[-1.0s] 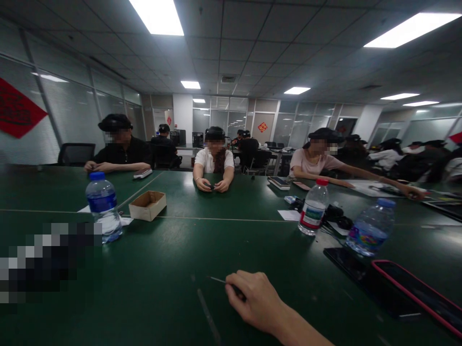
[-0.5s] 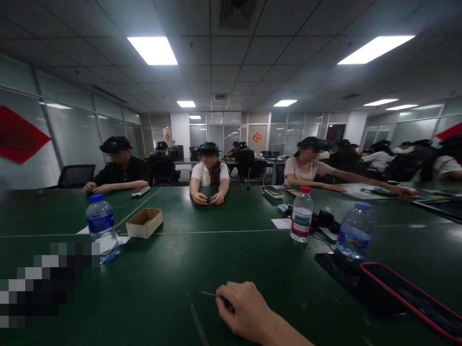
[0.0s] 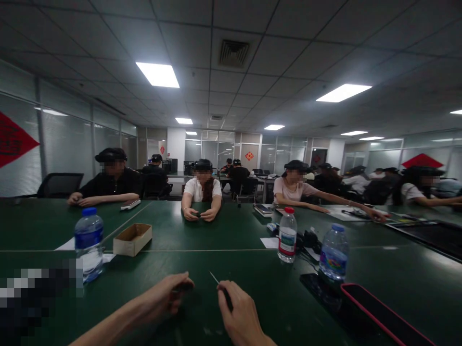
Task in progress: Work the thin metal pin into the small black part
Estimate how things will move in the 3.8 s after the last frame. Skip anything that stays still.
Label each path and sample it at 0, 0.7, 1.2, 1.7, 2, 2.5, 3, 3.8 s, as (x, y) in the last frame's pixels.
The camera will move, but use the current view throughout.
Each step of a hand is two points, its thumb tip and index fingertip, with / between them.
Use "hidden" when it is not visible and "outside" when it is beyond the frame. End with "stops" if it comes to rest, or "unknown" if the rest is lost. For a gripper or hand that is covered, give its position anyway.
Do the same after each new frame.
left hand: (190, 278)/(191, 288) (201, 270)/(208, 273) (203, 275)/(208, 274) (200, 271)/(206, 275) (198, 270)/(203, 276) (200, 272)/(205, 278) (202, 276)/(205, 279) (199, 272)/(204, 279)
right hand: (222, 289)/(217, 290) (219, 290)/(213, 280) (218, 291)/(213, 280) (218, 292)/(213, 281) (218, 293)/(213, 279) (218, 295)/(213, 286) stops

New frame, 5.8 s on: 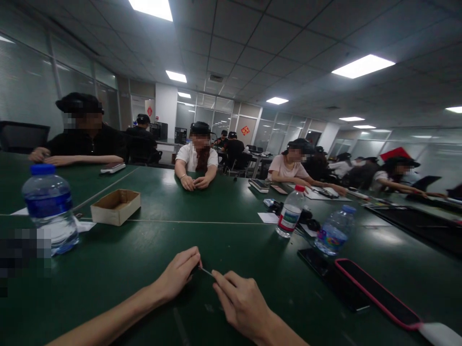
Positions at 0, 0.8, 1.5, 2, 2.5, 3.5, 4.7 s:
thin metal pin tool with black handle: (214, 277) (212, 286) (217, 282) (209, 299) (217, 278) (217, 276) (214, 282)
small black part: (196, 267) (189, 280) (193, 273) (190, 273) (191, 269) (191, 267) (190, 277)
left hand: (199, 253)/(200, 269) (202, 266)/(197, 280) (203, 258)/(199, 272) (203, 256)/(200, 268) (202, 251)/(198, 261) (201, 249)/(197, 260) (202, 257)/(197, 271)
right hand: (218, 285)/(210, 271) (218, 292)/(209, 279) (218, 286)/(212, 280) (215, 298)/(210, 294) (217, 281)/(213, 280) (218, 280)/(212, 276) (217, 288)/(210, 280)

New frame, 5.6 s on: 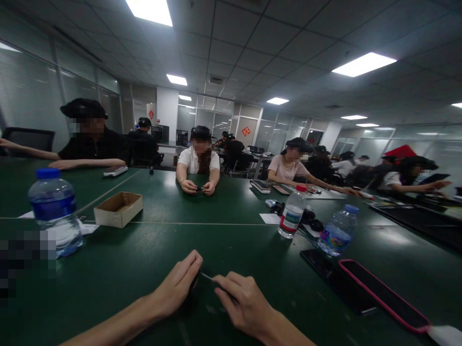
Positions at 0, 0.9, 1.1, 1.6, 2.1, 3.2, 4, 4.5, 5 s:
thin metal pin tool with black handle: (216, 282) (214, 284) (214, 285) (213, 284) (214, 288) (216, 282) (220, 283) (212, 291) (212, 291)
small black part: (195, 282) (190, 279) (189, 278) (190, 277) (188, 281) (193, 276) (210, 287) (203, 298) (202, 297)
left hand: (201, 259)/(202, 272) (203, 259)/(198, 272) (202, 258)/(197, 273) (200, 255)/(197, 273) (202, 260)/(196, 276) (204, 259)/(199, 268) (209, 269)/(211, 271) (130, 283)/(131, 279) outside
right hand: (219, 290)/(210, 281) (218, 291)/(209, 283) (218, 292)/(210, 283) (218, 292)/(209, 284) (217, 293)/(210, 288) (219, 288)/(212, 281) (212, 295)/(211, 272) (209, 303)/(204, 292) (207, 302)/(204, 291)

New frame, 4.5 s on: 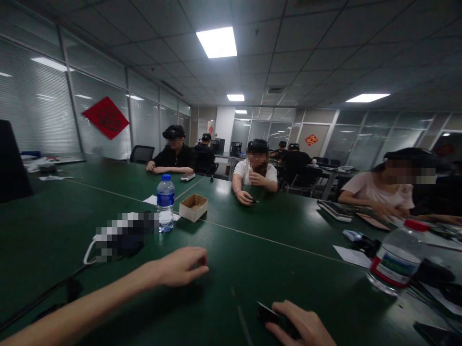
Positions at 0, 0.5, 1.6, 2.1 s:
thin metal pin tool with black handle: (276, 313) (276, 312) (278, 313) (285, 303)
small black part: (265, 315) (265, 313) (266, 313) (276, 302)
left hand: (209, 270)/(206, 268) (135, 225)/(128, 223) (217, 269)/(216, 265) (278, 293)/(278, 297)
right hand: (272, 324)/(266, 310) (271, 322)/(267, 309) (275, 320)/(268, 305) (281, 307)/(277, 294)

